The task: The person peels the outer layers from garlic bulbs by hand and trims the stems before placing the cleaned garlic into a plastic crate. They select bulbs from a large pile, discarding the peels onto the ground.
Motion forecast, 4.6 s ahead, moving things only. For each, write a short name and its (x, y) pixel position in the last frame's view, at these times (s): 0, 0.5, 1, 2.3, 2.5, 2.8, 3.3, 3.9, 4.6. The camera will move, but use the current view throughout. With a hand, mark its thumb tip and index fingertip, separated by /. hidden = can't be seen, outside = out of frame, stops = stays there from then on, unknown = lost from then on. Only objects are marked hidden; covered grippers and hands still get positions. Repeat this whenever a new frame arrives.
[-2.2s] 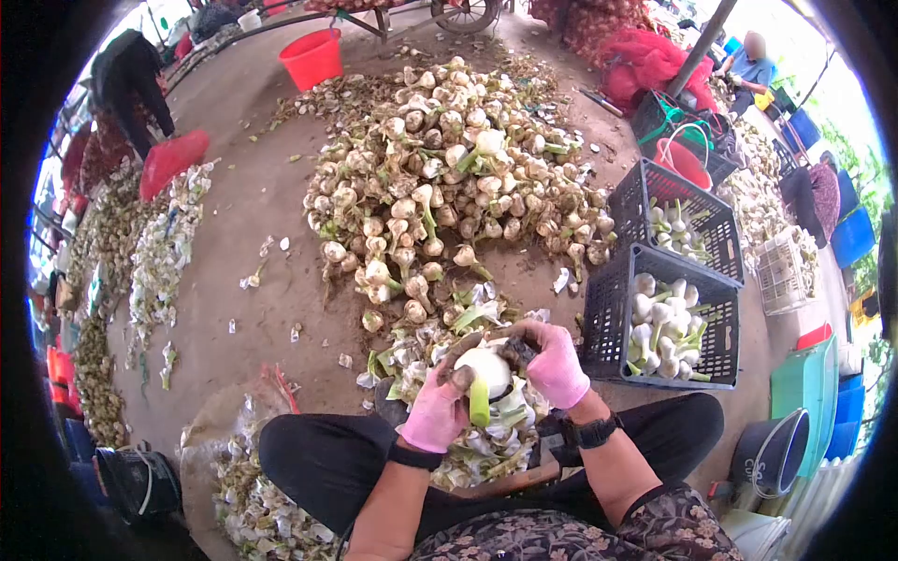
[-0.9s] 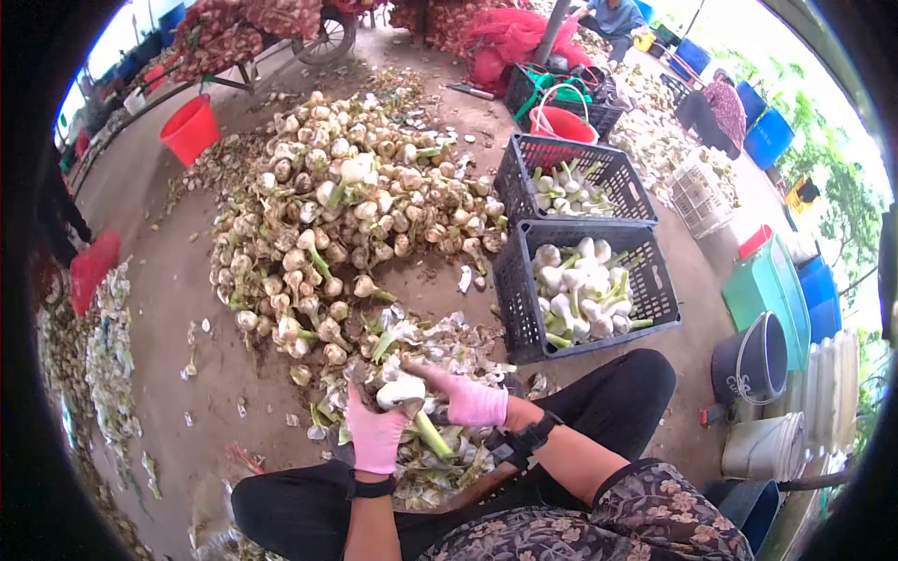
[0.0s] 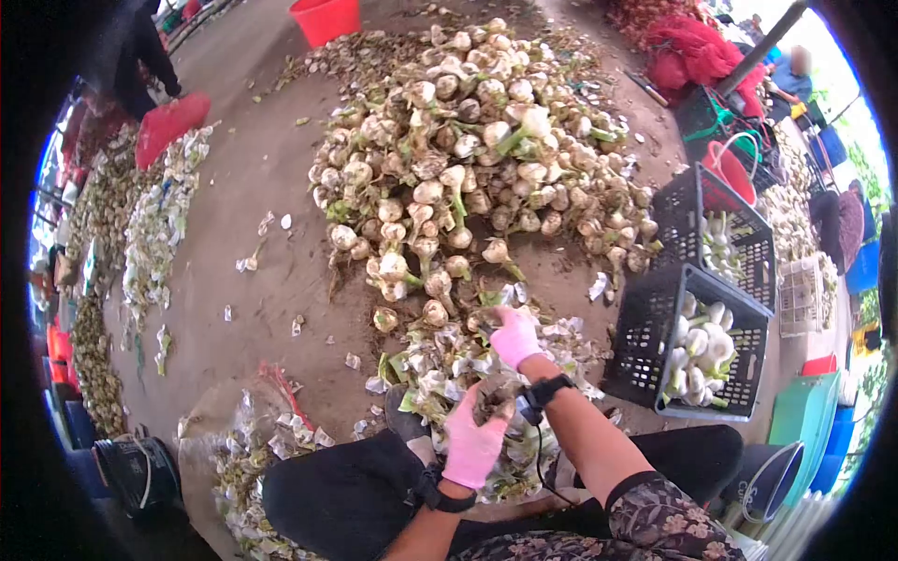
garlic bulb with green stem: (481, 321) (478, 362) (516, 411) (501, 409) (532, 388) (507, 409) (525, 430) (525, 437) (539, 454)
small dark knife: hidden hidden (541, 398) hidden hidden hidden hidden (572, 429) hidden
left hand: (510, 408)/(501, 385) (486, 404)/(458, 367) (516, 431)/(497, 403) (515, 431)/(496, 402) (510, 435)/(500, 405) (521, 430)/(496, 387) (535, 459)/(518, 401) (535, 457)/(523, 409) (539, 477)/(518, 390)
right hand: (497, 331)/(492, 312) (495, 376)/(477, 359) (522, 394)/(528, 365) (546, 414)/(547, 393) (563, 388)/(565, 365) (546, 414)/(544, 387) (584, 374)/(571, 345) (563, 434)/(552, 413) (551, 401)/(545, 393)

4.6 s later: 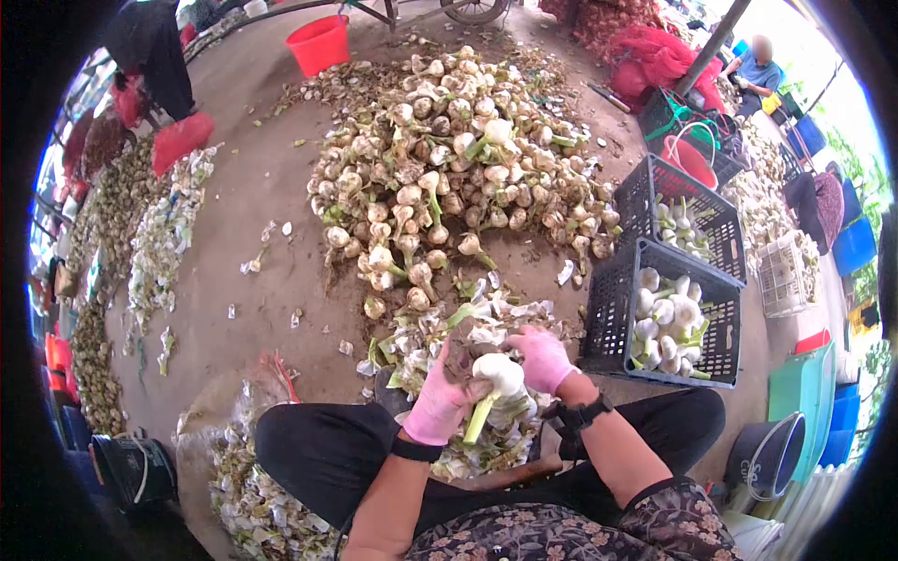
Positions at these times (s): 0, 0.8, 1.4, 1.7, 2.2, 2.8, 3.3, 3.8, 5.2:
garlic bulb with green stem: (469, 244) (469, 244) (463, 268) (455, 318) (463, 338) (466, 355) (478, 350) (490, 351) hidden
small dark knife: hidden hidden hidden hidden (497, 330) (513, 342) hidden hidden hidden
left hand: (495, 388)/(476, 323) (475, 350)/(459, 334) (467, 347)/(452, 327) (461, 354)/(444, 305) (480, 357)/(457, 321) (437, 335)/(469, 326) (485, 370)/(472, 335) (506, 374)/(489, 332) (480, 356)/(464, 329)
right hand: (517, 355)/(511, 349) (633, 295)/(628, 284) (484, 285)/(487, 276) (482, 329)/(479, 314) (477, 327)/(479, 306) (510, 346)/(495, 319) (505, 327)/(504, 312) (521, 350)/(508, 320) (637, 313)/(631, 300)

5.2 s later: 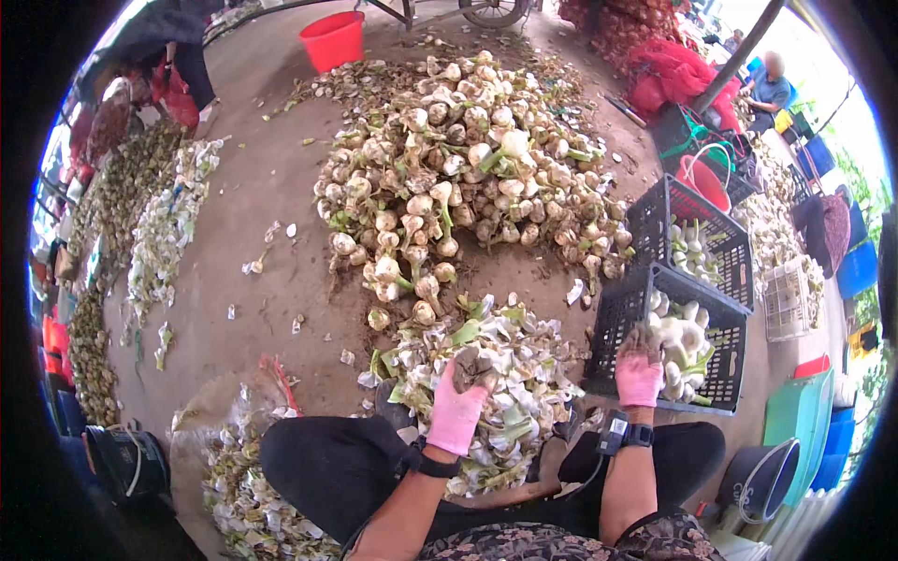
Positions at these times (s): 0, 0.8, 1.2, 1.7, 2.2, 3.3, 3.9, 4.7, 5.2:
small garlic bulb with thin green stem: (445, 272) (451, 326) (488, 358) (467, 367) (478, 365) (500, 382) (489, 381) (495, 380) (495, 386)
small dark knife: hidden hidden (514, 355) (504, 371) (516, 379) (526, 368) (528, 386) (533, 357) (535, 340)
left hand: (489, 383)/(473, 354) (462, 373)/(434, 342) (491, 380)/(477, 345) (476, 385)/(459, 355) (489, 385)/(467, 349) (490, 387)/(496, 365) (494, 393)/(490, 368) (488, 392)/(495, 368) (480, 385)/(491, 366)
right hand: (647, 342)/(642, 328) (469, 310)/(469, 301) (507, 342)/(496, 335) (485, 371)/(484, 356) (514, 382)/(504, 364) (516, 366)/(510, 349) (527, 393)/(510, 371) (520, 371)/(519, 353) (540, 340)/(536, 322)

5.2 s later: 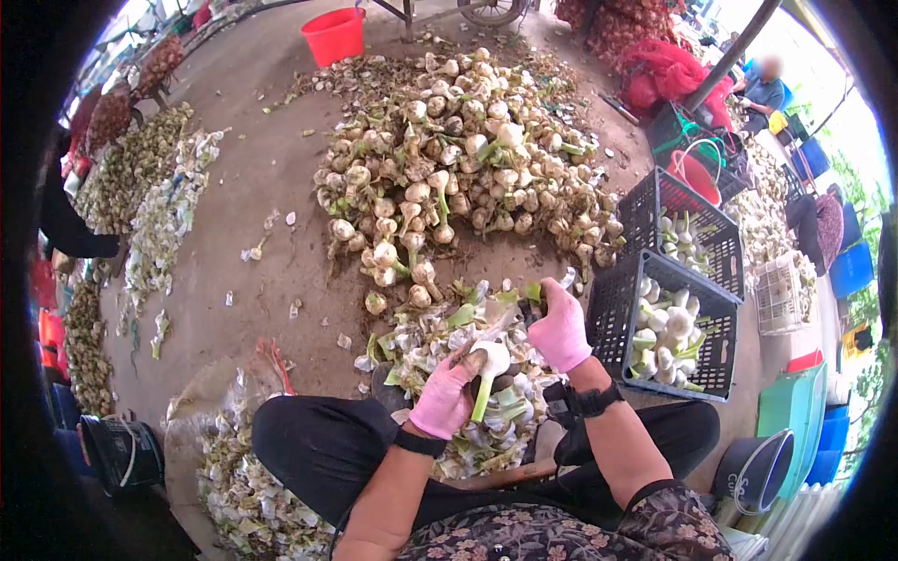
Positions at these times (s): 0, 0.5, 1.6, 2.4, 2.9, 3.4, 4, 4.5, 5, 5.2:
large garlic bulb with stem: (422, 272) (422, 272) (422, 272) (438, 323) (482, 339) (463, 345) (476, 343) (461, 349) (456, 348) (471, 354)
small dark knife: (529, 313) (522, 354) hidden hidden hidden hidden hidden (516, 346) (516, 335) (516, 331)
left hand: (477, 353)/(487, 337) (502, 375)/(490, 345) (474, 353)/(456, 335) (445, 350)/(418, 315) (486, 368)/(466, 321) (475, 369)/(448, 329) (485, 366)/(468, 330) (430, 333)/(469, 333) (478, 361)/(456, 332) (490, 373)/(474, 331)
right hand: (534, 313)/(530, 296) (501, 359)/(501, 338) (517, 258)/(508, 250) (465, 331)/(456, 310) (501, 319)/(504, 291) (491, 343)/(489, 312) (502, 321)/(500, 311) (502, 343)/(503, 319) (498, 349)/(496, 324) (515, 334)/(504, 310)

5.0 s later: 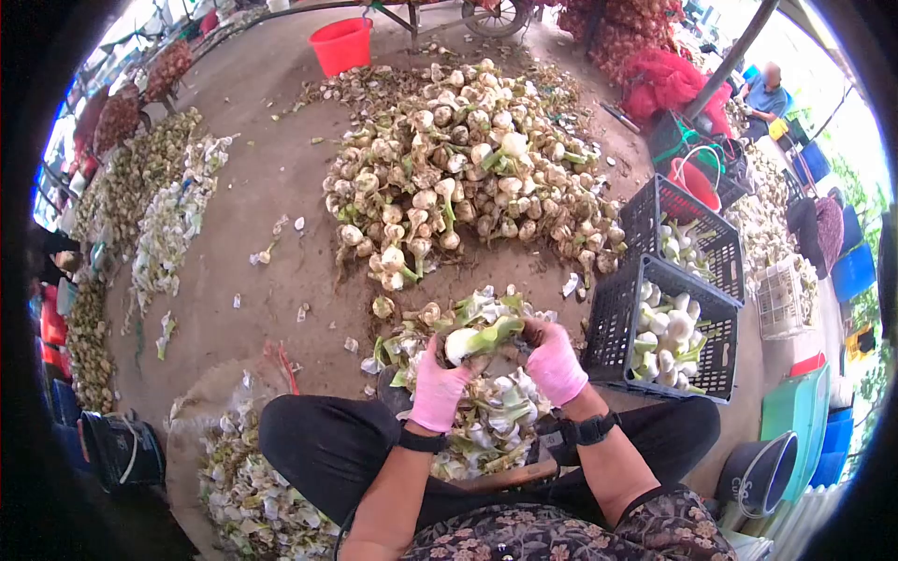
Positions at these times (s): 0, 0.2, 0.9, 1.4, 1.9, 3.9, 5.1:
large garlic bulb with stem: (463, 345) (479, 349) (481, 352) (461, 354) (449, 351) hidden hidden
garlic bulb with green stem: (429, 313) (429, 313) (429, 313) (429, 313) (429, 313) (442, 330) (471, 353)
small dark knife: (520, 335) (520, 331) (512, 355) (505, 365) (497, 376) hidden hidden
left hand: (484, 357)/(463, 330) (496, 369)/(480, 329) (504, 378)/(479, 326) (447, 340)/(459, 332) (448, 349)/(456, 344) (452, 350)/(428, 318) (488, 370)/(468, 331)
right hand: (504, 346)/(502, 323) (520, 334)/(509, 311) (506, 359)/(498, 340) (513, 364)/(503, 355) (492, 374)/(486, 336) (459, 349)/(447, 334) (501, 348)/(496, 319)

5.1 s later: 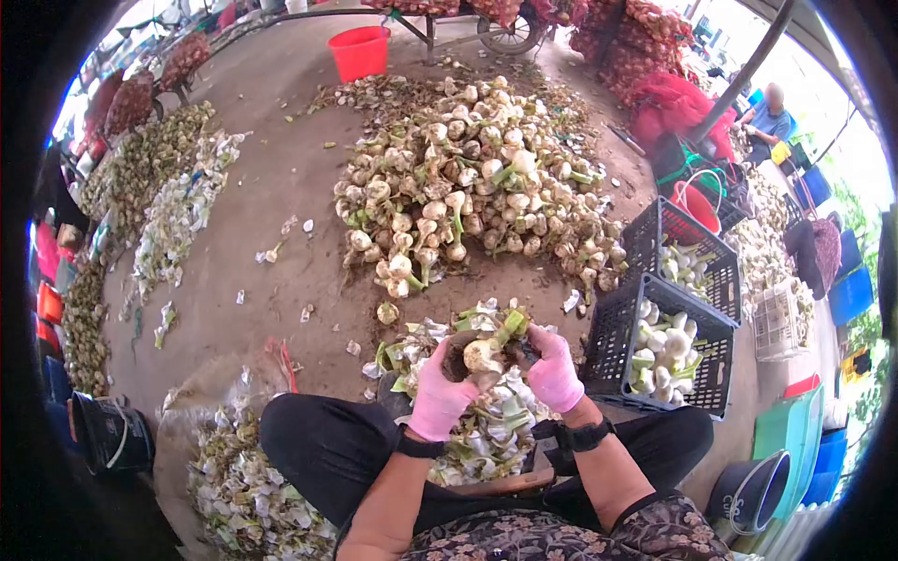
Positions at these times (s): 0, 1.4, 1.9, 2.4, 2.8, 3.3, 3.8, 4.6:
garlic bulb with green stem: (481, 356) (493, 362) (499, 382) (502, 376) (503, 381) (497, 375) (670, 268) hidden
small dark knife: hidden (537, 359) (512, 349) (540, 363) hidden hidden hidden hidden
left hand: (495, 373)/(478, 337) (502, 377)/(489, 340) (471, 365)/(502, 361) (512, 382)/(509, 356) (517, 392)/(512, 364) (517, 387)/(495, 346) (501, 371)/(489, 338) (488, 339)/(485, 323)
right hand: (508, 354)/(504, 326) (534, 366)/(521, 340) (532, 344)/(526, 336) (522, 367)/(517, 353) (531, 354)/(518, 344) (530, 347)/(527, 336) (680, 277)/(662, 269) (615, 218)/(619, 216)

